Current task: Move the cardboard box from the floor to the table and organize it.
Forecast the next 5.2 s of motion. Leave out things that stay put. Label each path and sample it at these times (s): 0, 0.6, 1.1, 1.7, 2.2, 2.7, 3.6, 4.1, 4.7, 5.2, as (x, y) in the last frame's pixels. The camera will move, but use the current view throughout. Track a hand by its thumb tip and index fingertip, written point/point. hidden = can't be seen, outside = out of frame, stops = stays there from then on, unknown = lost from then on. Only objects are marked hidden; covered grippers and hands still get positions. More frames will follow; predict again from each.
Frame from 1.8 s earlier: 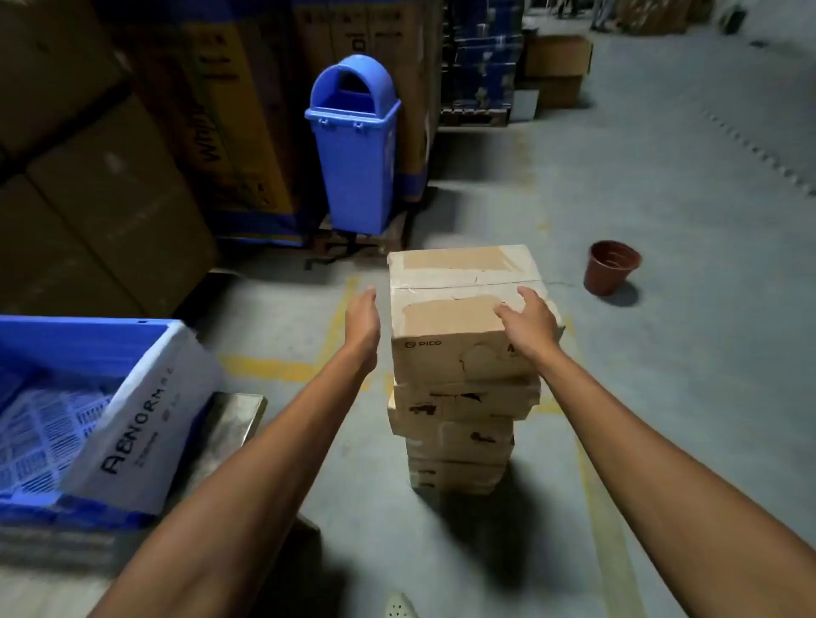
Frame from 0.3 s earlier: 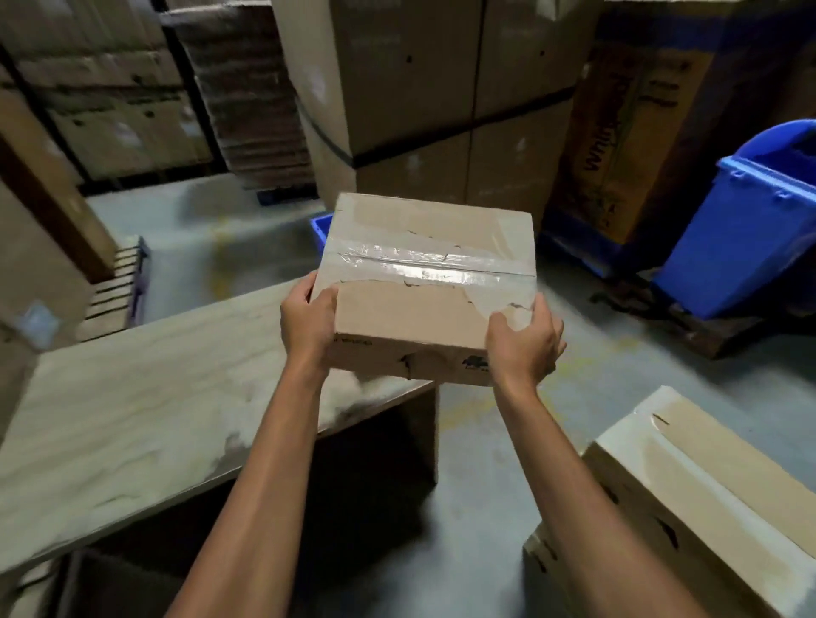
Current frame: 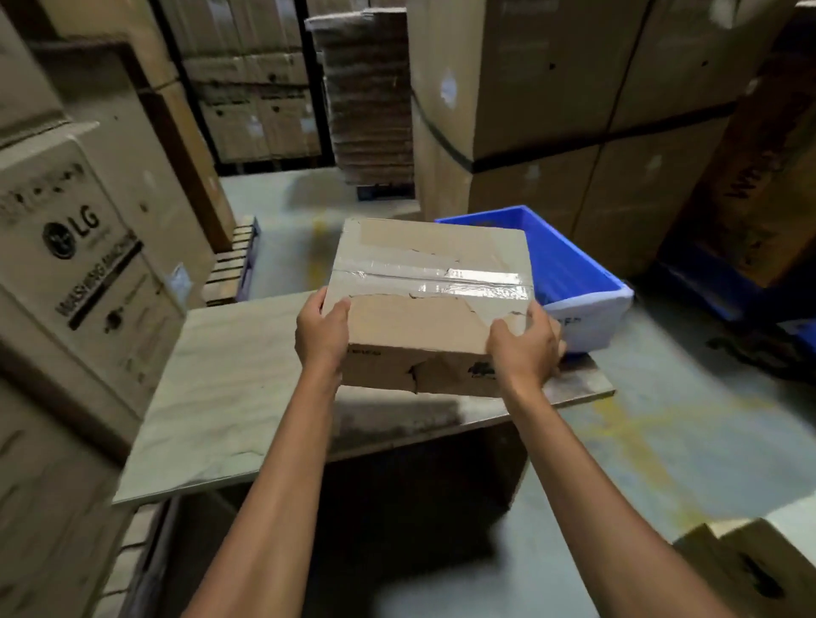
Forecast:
taped cardboard box with a torn hole: (431, 303) (333, 333) (331, 298) (305, 293) (301, 290) (301, 290) (301, 290) (301, 290) (296, 295) (281, 273)
left hand: (344, 295)/(343, 288) (285, 357)/(275, 338) (293, 331)/(280, 317) (299, 325)/(291, 308) (303, 325)/(295, 306) (306, 316)/(300, 299) (311, 315)/(302, 287) (295, 300)/(279, 286) (268, 288)/(255, 294) (244, 264)/(238, 271)
right hand: (501, 322)/(516, 303) (387, 349)/(396, 325) (375, 320)/(382, 307) (319, 322)/(326, 312) (309, 317)/(326, 303) (312, 321)/(324, 301) (315, 324)/(307, 286) (317, 300)/(329, 282) (329, 287)/(355, 264) (336, 250)/(356, 256)

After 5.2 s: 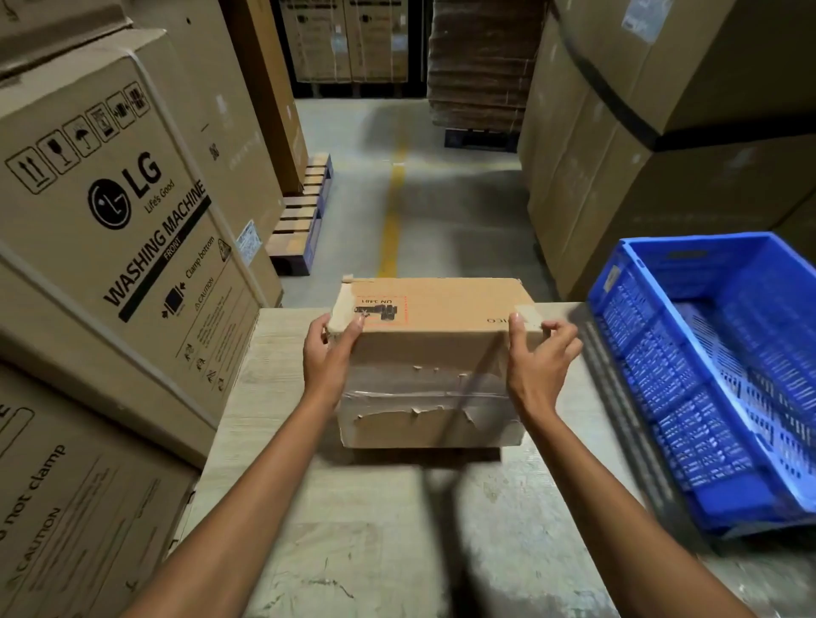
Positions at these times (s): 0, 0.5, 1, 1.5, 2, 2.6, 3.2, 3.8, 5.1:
taped cardboard box with a torn hole: (431, 361) (430, 374) (429, 368) (429, 368) (429, 368) (433, 375) (428, 384) stops
left hand: (363, 318)/(347, 315) (373, 389)/(369, 362) (419, 376)/(410, 366) (403, 344)/(403, 322) (382, 334)/(344, 297) (372, 355)/(332, 310) (373, 418)/(359, 409) (406, 403)/(405, 371) (397, 362)/(355, 335)
right hand: (514, 315)/(542, 325) (498, 375)/(503, 372) (437, 370)/(453, 361) (433, 353)/(439, 329) (459, 335)/(490, 308) (505, 323)/(531, 316) (488, 410)/(513, 412) (429, 400)/(450, 382) (447, 373)/(480, 347)

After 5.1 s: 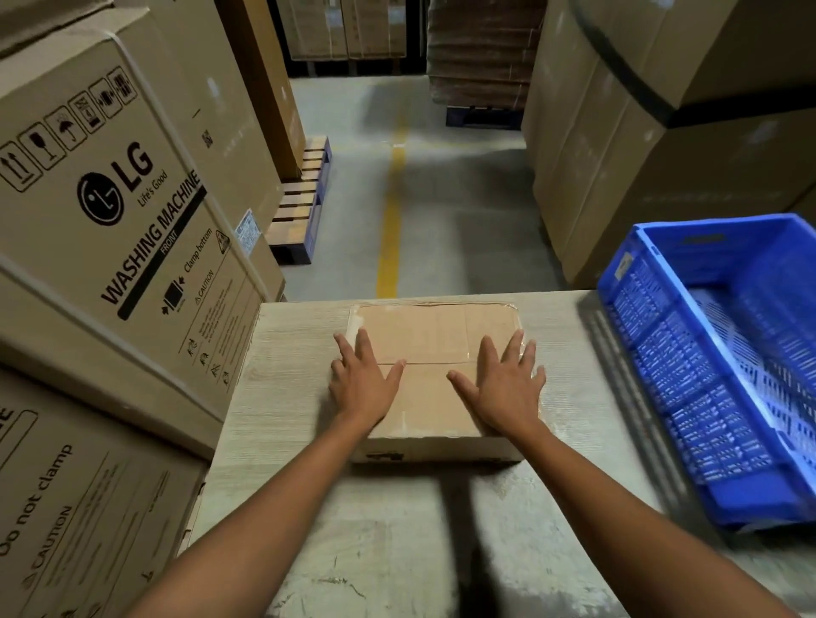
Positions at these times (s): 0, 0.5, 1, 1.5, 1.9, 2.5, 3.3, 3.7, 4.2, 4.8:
taped cardboard box with a torn hole: (437, 380) (437, 377) (428, 363) (429, 366) (432, 371) (432, 371) (432, 371) (432, 371) (434, 378) (429, 378)
left hand: (402, 359)/(358, 332) (365, 338)/(331, 322) (328, 327)/(322, 346) (399, 342)/(387, 308) (412, 347)/(387, 293) (422, 317)/(390, 297) (415, 349)/(378, 300) (390, 318)/(342, 284) (362, 322)/(336, 317) (369, 405)/(356, 404)
right hand: (454, 370)/(487, 342) (495, 327)/(527, 316) (517, 328)/(539, 350) (470, 338)/(480, 322) (466, 338)/(474, 298) (435, 325)/(446, 303) (436, 367)/(450, 320) (478, 334)/(505, 319) (489, 323)/(532, 295) (480, 405)/(502, 401)

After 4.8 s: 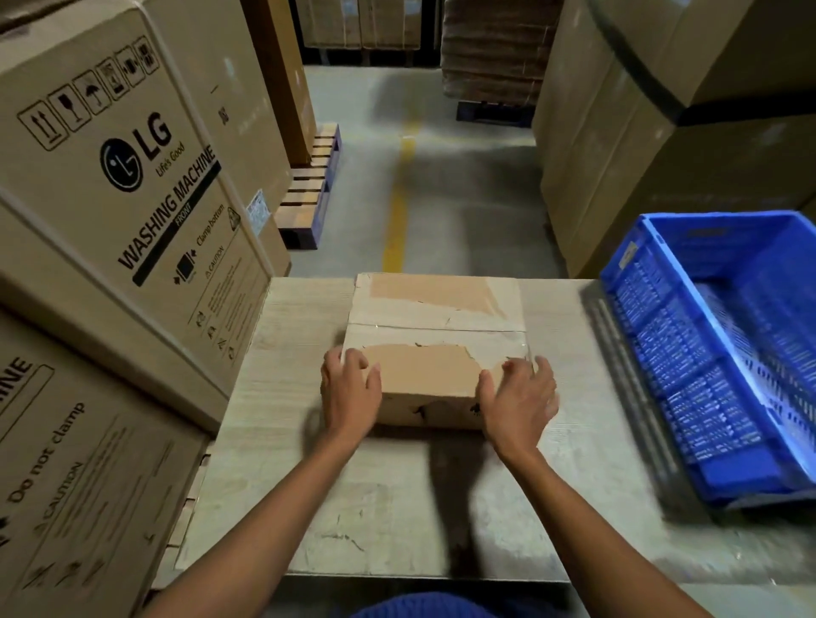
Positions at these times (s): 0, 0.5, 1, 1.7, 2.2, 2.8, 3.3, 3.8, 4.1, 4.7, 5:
taped cardboard box with a torn hole: (436, 349) (437, 348) (437, 348) (438, 348) (469, 322) (438, 317) (430, 314) (430, 314) (430, 314) (435, 314) (436, 319)
left hand: (378, 371)/(366, 369) (418, 361)/(406, 325) (424, 332)/(410, 295) (407, 330)/(374, 304) (414, 324)/(394, 320) (408, 291)/(391, 255) (420, 322)/(419, 314) (433, 285)/(429, 257) (428, 258)/(424, 242) (386, 230)/(393, 252) (362, 237)/(409, 255)
right hand: (485, 375)/(506, 372) (442, 362)/(467, 347) (425, 354)/(443, 311) (475, 340)/(509, 329) (480, 289)/(490, 258) (437, 295)/(451, 271) (453, 319)/(457, 318) (434, 289)/(442, 275) (435, 253)/(449, 256) (462, 252)/(465, 268) (494, 255)/(464, 280)

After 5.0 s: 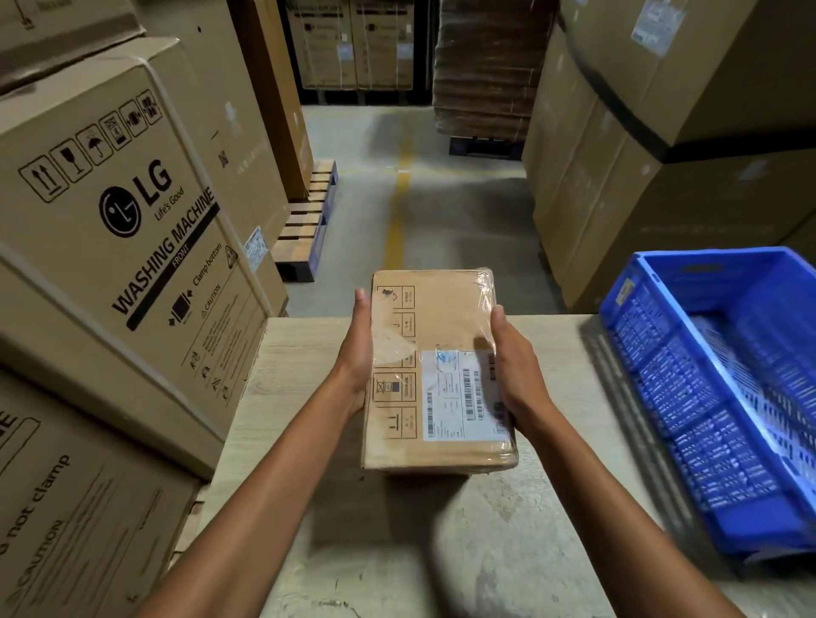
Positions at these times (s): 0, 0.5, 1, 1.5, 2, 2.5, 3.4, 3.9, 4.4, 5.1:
taped cardboard box with a torn hole: (436, 372) (451, 383) (453, 388) (459, 367) (447, 362) (447, 379) (447, 374) (447, 374) (471, 375) (488, 371)
left hand: (360, 290)/(407, 304) (364, 355)/(409, 366) (371, 321)/(394, 341) (360, 282)/(394, 302) (379, 326)/(404, 327) (386, 328)/(392, 333) (439, 311)/(440, 305) (433, 300)/(423, 276) (432, 288)/(412, 267) (452, 311)/(419, 320)
right hand: (493, 308)/(464, 329) (539, 360)/(506, 393) (527, 329)/(494, 345) (533, 293)/(497, 316) (528, 331)/(497, 356) (501, 346)/(500, 337) (446, 329)/(468, 314) (441, 330)/(457, 303) (455, 366)/(453, 357) (543, 329)/(552, 319)

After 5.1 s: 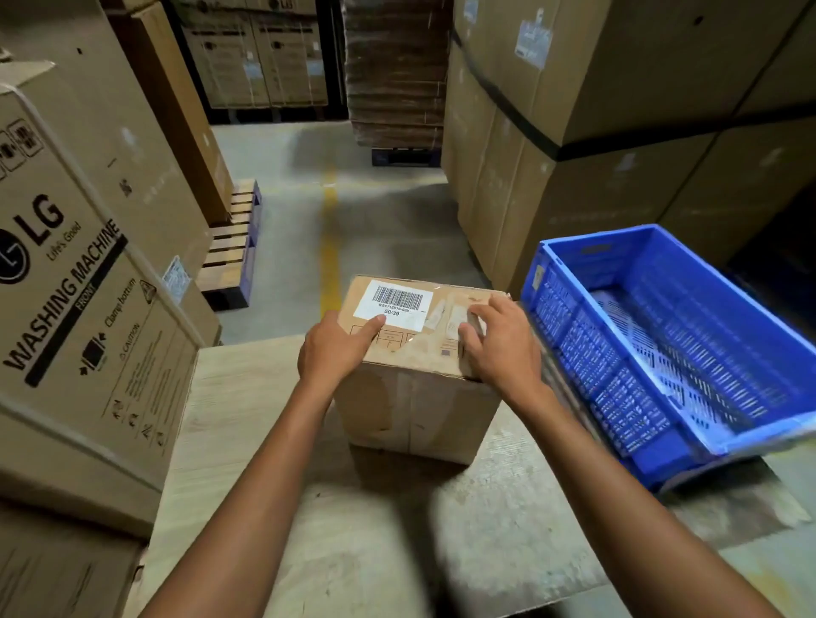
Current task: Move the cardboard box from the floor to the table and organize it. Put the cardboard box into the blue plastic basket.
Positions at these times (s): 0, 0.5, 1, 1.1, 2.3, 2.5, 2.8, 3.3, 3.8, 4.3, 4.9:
taped cardboard box with a torn hole: (421, 364) (485, 283) (780, 107) (815, 100) (679, 246) (683, 245) (669, 247) (655, 251) (655, 251) hidden hidden
left hand: (380, 313)/(352, 327) (427, 249)/(417, 248) (697, 89)/(649, 90) (732, 84)/(689, 86) (654, 233)/(636, 213) (667, 239)/(646, 216) (657, 252)/(639, 221) (756, 247)/(725, 222) outside outside outside
right hand: (464, 319)/(472, 308) (549, 263)/(563, 235) outside outside (711, 217)/(703, 214) (696, 220)/(688, 209) (674, 258)/(675, 219) (747, 271)/(764, 236) outside outside outside

